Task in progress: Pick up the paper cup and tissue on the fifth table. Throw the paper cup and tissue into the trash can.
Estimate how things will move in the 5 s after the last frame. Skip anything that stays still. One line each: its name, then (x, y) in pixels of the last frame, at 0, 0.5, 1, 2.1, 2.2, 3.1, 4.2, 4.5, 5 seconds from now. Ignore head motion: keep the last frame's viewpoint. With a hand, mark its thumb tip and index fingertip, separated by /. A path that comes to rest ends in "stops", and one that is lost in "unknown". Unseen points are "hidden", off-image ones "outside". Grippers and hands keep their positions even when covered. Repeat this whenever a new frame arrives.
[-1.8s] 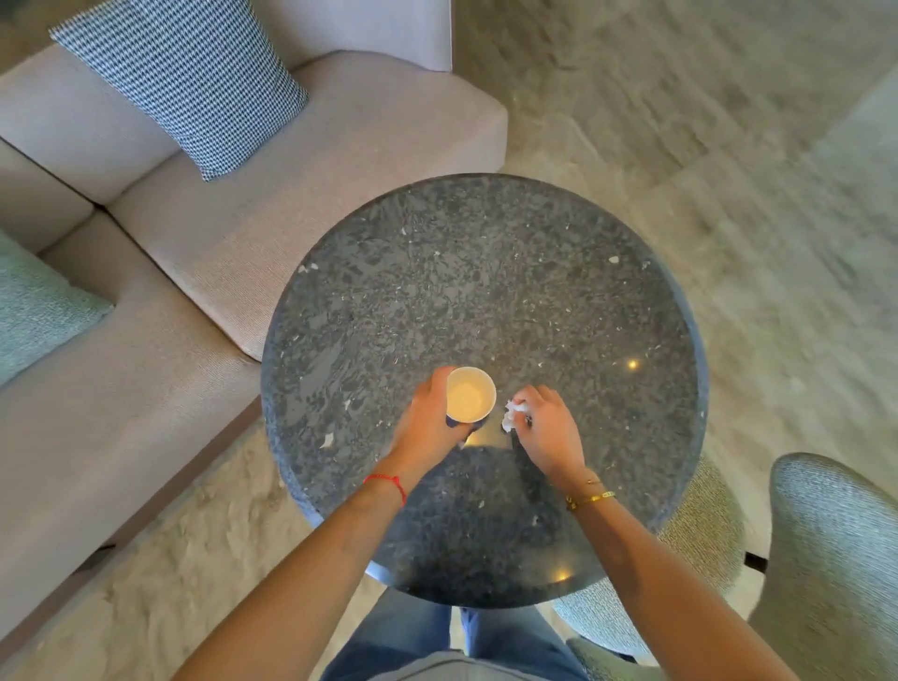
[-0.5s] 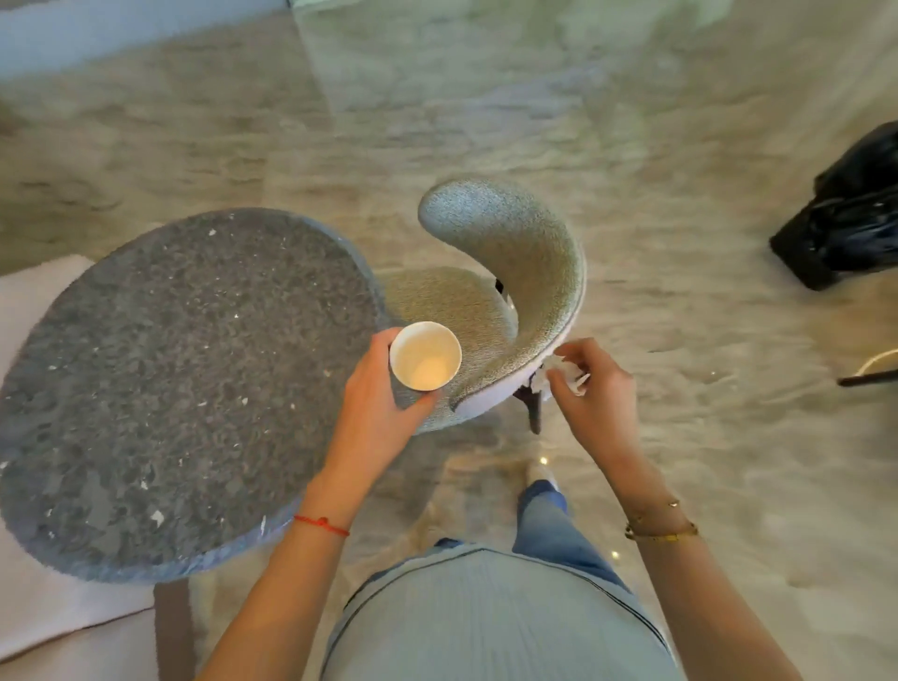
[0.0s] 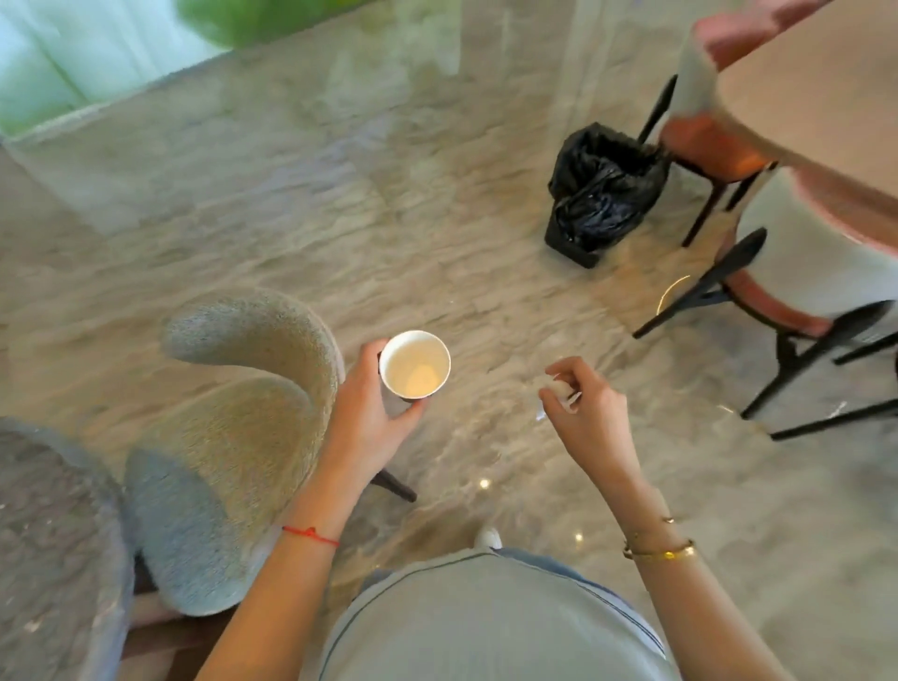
paper cup: (414, 366) (545, 225) (604, 90) (642, 45) (639, 56) (640, 27) hidden hidden hidden
crumpled white tissue: (558, 406) (645, 281) (666, 133) (663, 77) (656, 83) hidden hidden hidden hidden
left hand: (434, 400)/(400, 350) (551, 249)/(536, 208) (604, 112)/(597, 76) (642, 57)/(639, 40) (635, 64)/(634, 49) (676, 21)/(688, 19) (743, 157)/(768, 162) (826, 237)/(854, 246) outside
right hand: (545, 392)/(550, 375) (639, 269)/(646, 259) (668, 133)/(674, 125) (675, 73)/(675, 74) (669, 77)/(673, 81) (704, 43)/(717, 40) (679, 190)/(696, 197) (736, 273)/(753, 286) outside

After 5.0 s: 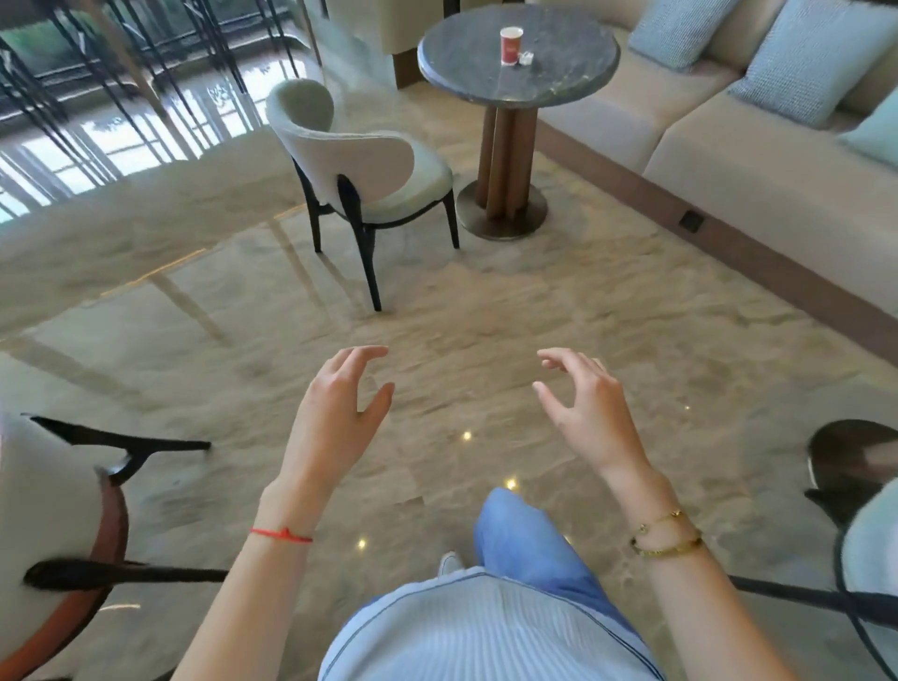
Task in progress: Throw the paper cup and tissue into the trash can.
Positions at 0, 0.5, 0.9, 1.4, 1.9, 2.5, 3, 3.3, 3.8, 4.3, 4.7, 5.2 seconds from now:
red paper cup: (511, 46) (511, 46) (511, 46) (511, 46) (511, 46) (512, 46) (494, 34) (461, 23) (411, 71) (435, 186) (438, 281) (405, 442)
crumpled white tissue: (526, 58) (526, 58) (526, 58) (526, 58) (526, 58) (526, 55) (521, 37) (494, 13) (435, 37) (406, 123) (357, 206) (268, 382)
left hand: (391, 386)/(385, 352) (428, 160)/(425, 138) (447, 74)/(444, 56) (462, 1)/outside (499, 8)/outside (523, 30)/(506, 20) (506, 17)/(489, 5) (477, 7)/outside (435, 48)/(401, 36) (452, 151)/(430, 154) (442, 236)/(438, 257) (389, 383)/(405, 434)
right hand: (539, 389)/(540, 359) (530, 174)/(531, 154) (526, 85)/(527, 71) (526, 16)/(528, 7) (533, 25)/(538, 18) (524, 57)/(524, 50) (521, 36)/(522, 34) (495, 14)/(495, 11) (436, 39)/(432, 34) (412, 125)/(402, 124) (368, 212)/(359, 214) (278, 376)/(264, 389)

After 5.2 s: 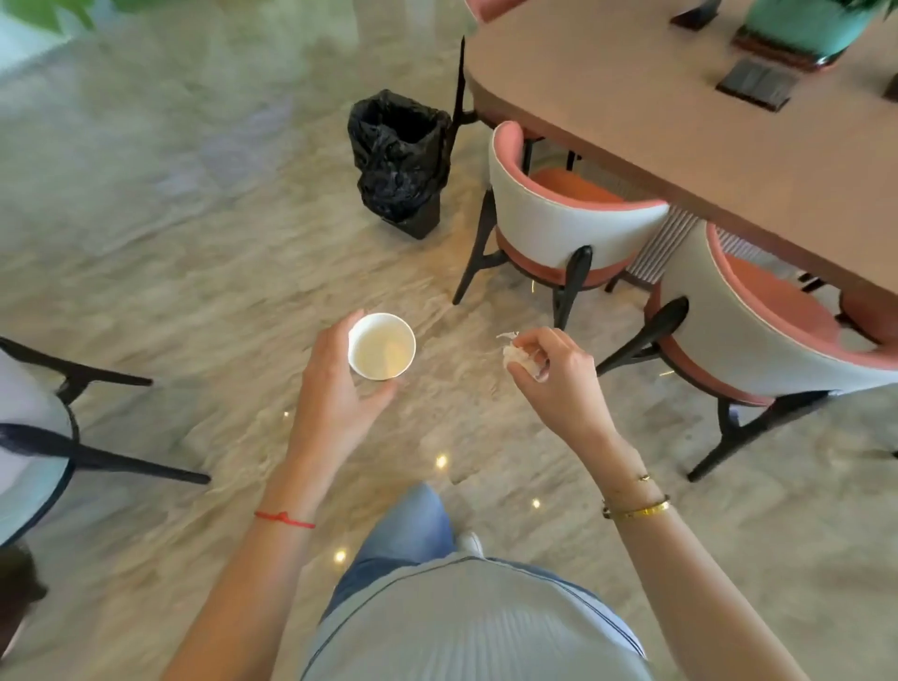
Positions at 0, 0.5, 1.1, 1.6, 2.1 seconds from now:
red paper cup: (380, 347) (353, 171) (374, 52) (379, 13) (372, 25)
crumpled white tissue: (522, 358) (453, 168) (447, 51) (431, 4) (405, 27)
left hand: (402, 380)/(362, 312) (368, 180)/(334, 131) (385, 53)/(361, 15) (388, 11)/outside (375, 18)/outside
right hand: (513, 362)/(517, 345) (448, 171)/(450, 159) (442, 50)/(444, 47) (427, 3)/(429, 1) (405, 23)/(406, 25)

